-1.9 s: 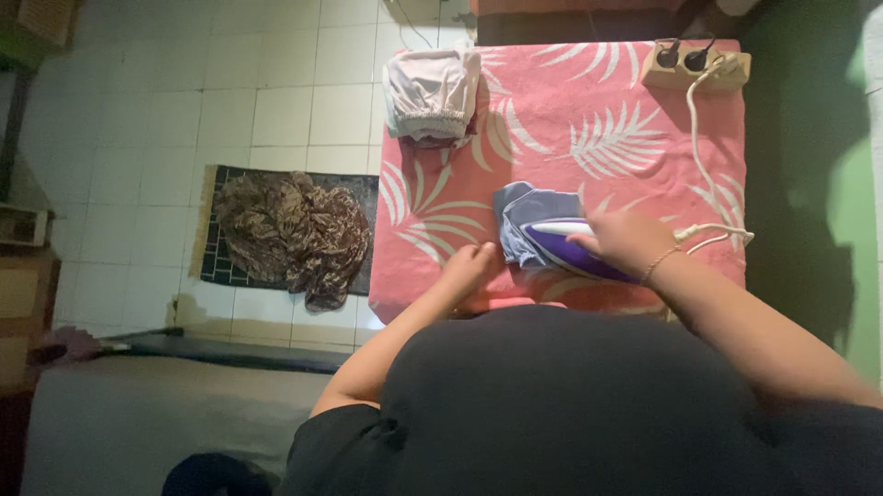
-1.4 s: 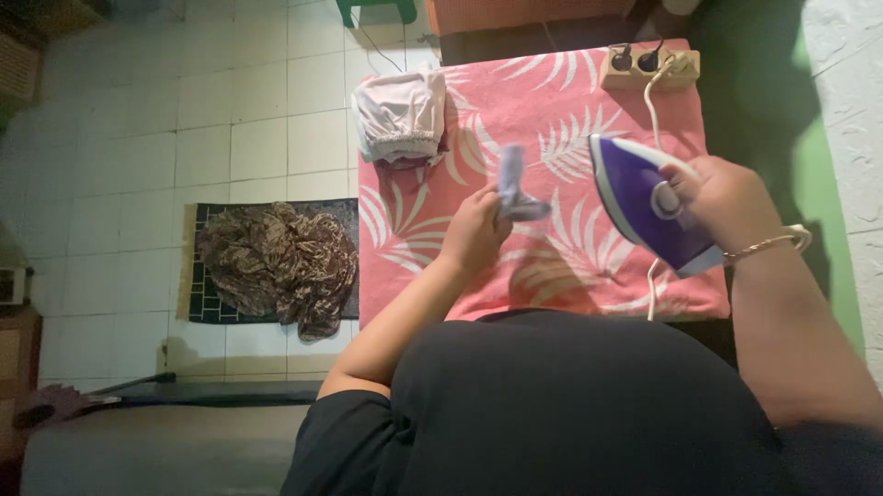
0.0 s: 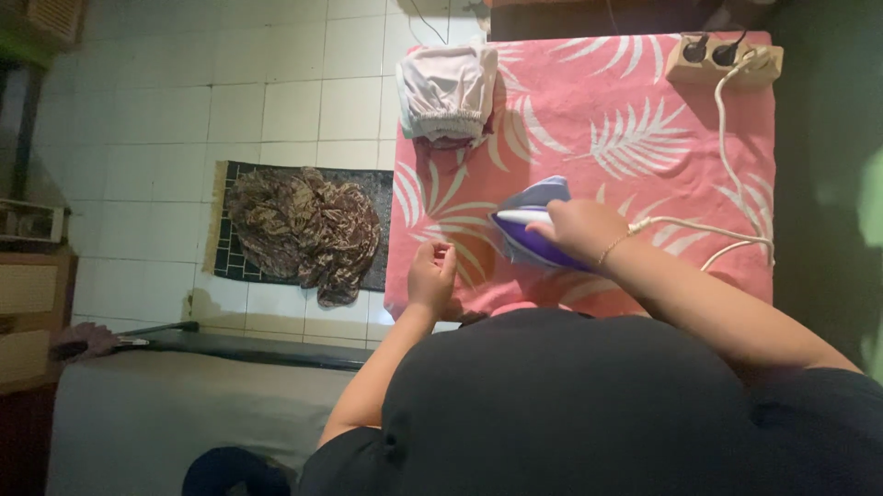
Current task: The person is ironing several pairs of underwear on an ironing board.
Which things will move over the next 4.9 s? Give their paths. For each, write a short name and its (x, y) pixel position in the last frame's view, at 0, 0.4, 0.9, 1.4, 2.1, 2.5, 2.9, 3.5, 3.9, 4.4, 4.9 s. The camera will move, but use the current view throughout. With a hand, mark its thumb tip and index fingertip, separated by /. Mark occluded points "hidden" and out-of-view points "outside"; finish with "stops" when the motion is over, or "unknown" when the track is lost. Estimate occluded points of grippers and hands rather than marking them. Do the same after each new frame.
purple and white iron: (549, 234) (541, 237) (552, 206) (659, 126) (706, 124) (695, 117) (688, 119) (677, 114) stops
light blue underwear: (535, 207) (535, 207) (535, 207) (545, 212) (551, 207) (530, 212) (503, 213) (420, 71) (423, 102) (433, 145) (433, 145)
left hand: (453, 250)/(446, 247) (452, 245)/(448, 243) (466, 243)/(462, 242) (521, 213)/(507, 220) (515, 203)/(501, 197) (491, 208)/(483, 203) (467, 206)/(470, 199) (393, 93)/(407, 86) (415, 126)/(424, 131) (421, 179)/(414, 178) (360, 321)/(346, 312)
right hand: (531, 229)/(557, 224) (529, 223)/(559, 229) (544, 190)/(565, 184) (660, 151)/(671, 129) (678, 145)/(690, 133) (667, 138)/(673, 128) (645, 153)/(665, 128) (743, 162)/(791, 138) (782, 169)/(806, 156) (714, 207)/(732, 195) (551, 271)/(558, 246)

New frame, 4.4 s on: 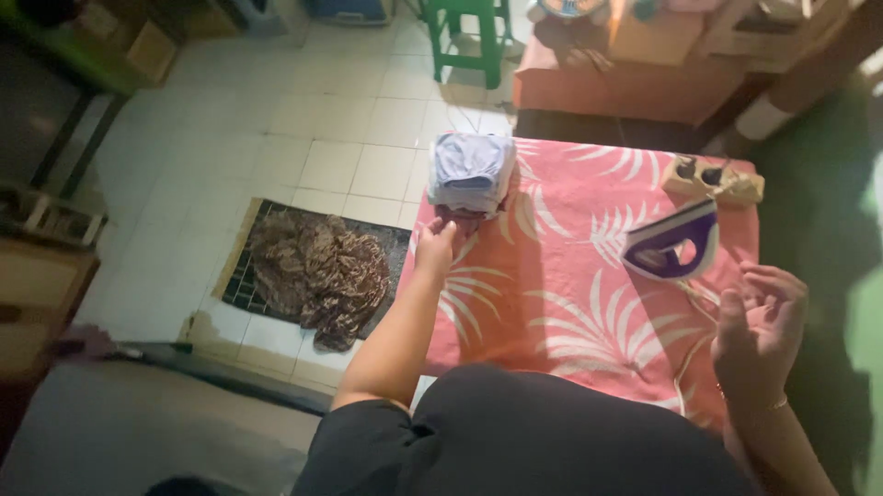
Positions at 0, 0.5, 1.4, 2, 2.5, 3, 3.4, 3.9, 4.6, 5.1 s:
pink underwear: hidden outside outside outside outside (177, 482) (245, 450) outside (516, 436) (646, 366)
left hand: (449, 220)/(443, 217) (374, 349)/(362, 338) outside outside outside outside (233, 465)/(218, 430) (336, 488)/(351, 489) (482, 393)/(508, 393) (566, 352)/(577, 327)
right hand: (731, 295)/(751, 286) (562, 334)/(571, 312) (330, 443)/(304, 422) (313, 444)/(290, 426) (316, 444)/(296, 418) (307, 462)/(294, 432) (341, 468)/(338, 429) (400, 478)/(381, 467) (536, 402)/(533, 403) (728, 370)/(691, 372)

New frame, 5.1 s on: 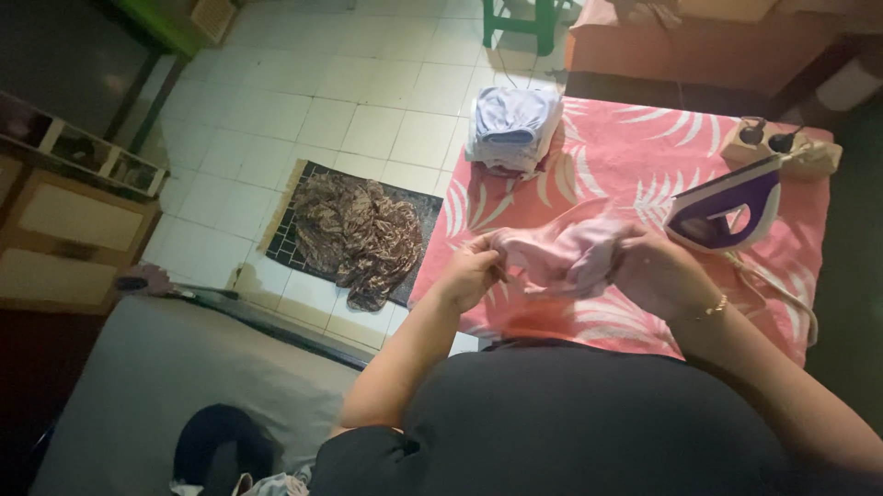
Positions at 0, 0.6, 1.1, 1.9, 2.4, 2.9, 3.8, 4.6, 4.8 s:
pink underwear: (563, 256) (621, 240) (568, 254) (625, 232) (617, 269) (619, 291) (565, 270) (633, 270) (670, 281)
left hand: (504, 257)/(517, 236) (460, 203)/(480, 192) (468, 216)/(507, 208) (515, 291)/(514, 280) (497, 253)/(490, 253) (472, 218)/(481, 232) (587, 233)/(583, 245) (533, 234)/(509, 231) (542, 266)/(529, 264)
right hand: (625, 249)/(595, 253) (774, 261)/(706, 221) (659, 326)/(654, 324) (691, 274)/(705, 268) (737, 278)/(741, 284) (805, 273)/(750, 291) (594, 270)/(578, 213) (777, 268)/(795, 265) (859, 268)/(871, 274)

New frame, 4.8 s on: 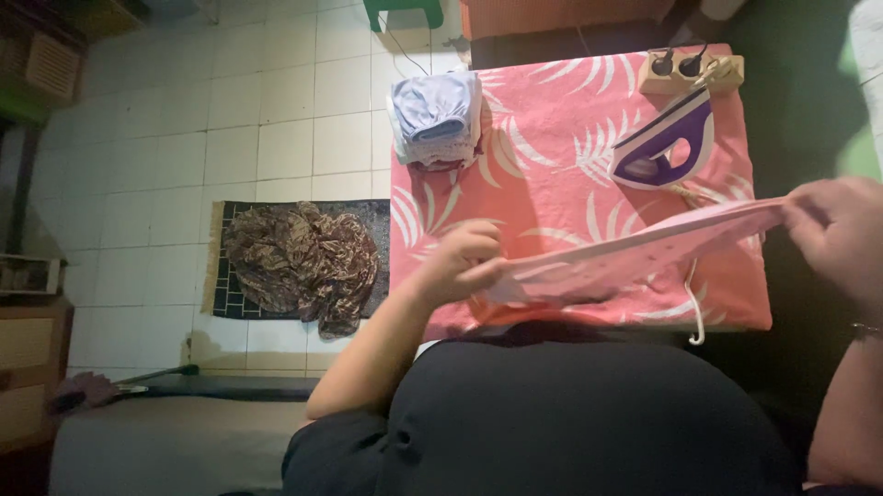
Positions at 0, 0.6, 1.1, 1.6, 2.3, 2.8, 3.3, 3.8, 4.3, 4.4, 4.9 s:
pink underwear: (628, 259) (554, 221) (540, 190) (540, 219) (609, 191) (598, 232) (588, 225) (585, 225) (626, 222) (609, 233) (615, 259)
left hand: (506, 268)/(492, 267) (499, 271)/(494, 275) (480, 265)/(478, 273) (412, 194)/(422, 193) (502, 293)/(493, 294) (506, 207)/(499, 193) (524, 188)/(514, 182) (499, 160)/(496, 155) (508, 329)/(496, 315) (503, 306)/(500, 308) (495, 347)/(472, 346)
right hand: (781, 213)/(791, 216) (548, 129)/(536, 99) (567, 256)/(566, 238) (634, 207)/(633, 198) (666, 240)/(664, 224) (655, 262)/(664, 256) (626, 267)/(641, 253) (650, 249)/(662, 241) (582, 326)/(574, 300) (580, 327)/(565, 303) (603, 330)/(601, 314)

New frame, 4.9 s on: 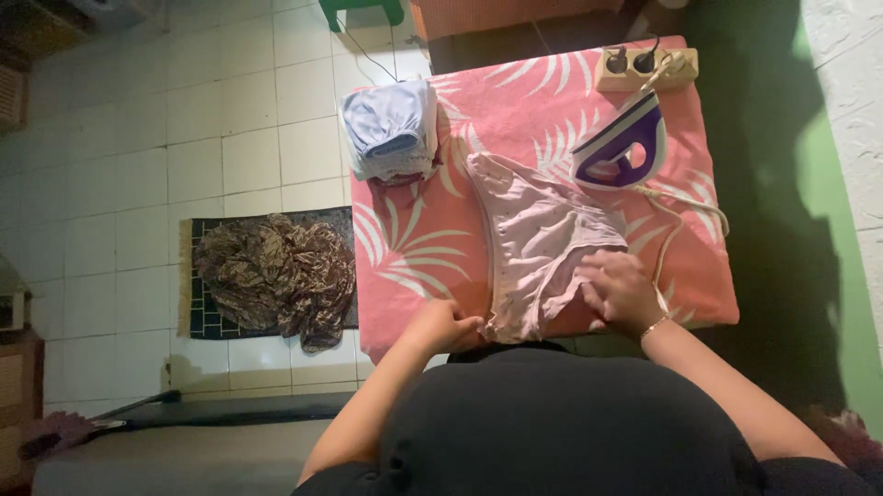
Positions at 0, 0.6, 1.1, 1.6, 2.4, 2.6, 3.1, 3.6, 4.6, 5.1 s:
purple and white iron: (624, 147) (624, 147) (594, 153) (550, 262) (543, 273) (533, 282) (561, 262) (554, 257) (538, 201) (572, 226)
left hand: (481, 323)/(459, 326) (491, 332)/(480, 323) (477, 328)/(470, 329) (470, 324)/(463, 326) (442, 309)/(442, 311) (446, 311)/(445, 311) (471, 322)/(464, 324) (470, 326)/(460, 331) (474, 342)/(467, 342) (475, 344)/(466, 346)
right hand: (584, 287)/(580, 272) (639, 201)/(667, 163) (610, 157)/(620, 149) (546, 271)/(573, 255) (541, 292)/(565, 271) (530, 300)/(552, 277) (558, 270)/(586, 259) (553, 256)/(579, 245) (536, 179)/(563, 186) (574, 204)/(599, 210)

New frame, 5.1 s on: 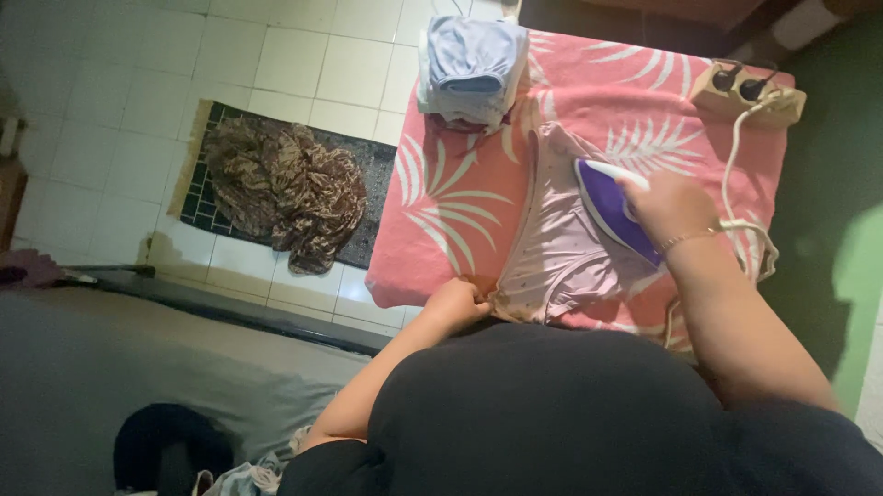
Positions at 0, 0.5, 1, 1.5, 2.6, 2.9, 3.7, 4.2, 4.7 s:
purple and white iron: (621, 207) (691, 224) (740, 127) (761, 144) (759, 127) stops
pink underwear: (563, 231) (563, 231) (563, 231) (563, 231) (563, 231) (563, 231) (582, 204) (550, 185) (547, 197)
left hand: (489, 308)/(479, 307) (481, 302)/(473, 302) (480, 297)/(472, 296) (485, 299)/(473, 293) (483, 293)/(498, 275) (500, 295)/(495, 283) (517, 170)/(507, 157) (469, 230)/(462, 216) (515, 236)/(518, 204)
right hand: (624, 183)/(647, 193) (696, 203)/(715, 210) (700, 158)/(720, 146) (740, 156)/(771, 143) (729, 171)/(796, 153) (691, 216)/(713, 207) (636, 203)/(646, 205) (513, 206)/(522, 195) (537, 296)/(536, 248)

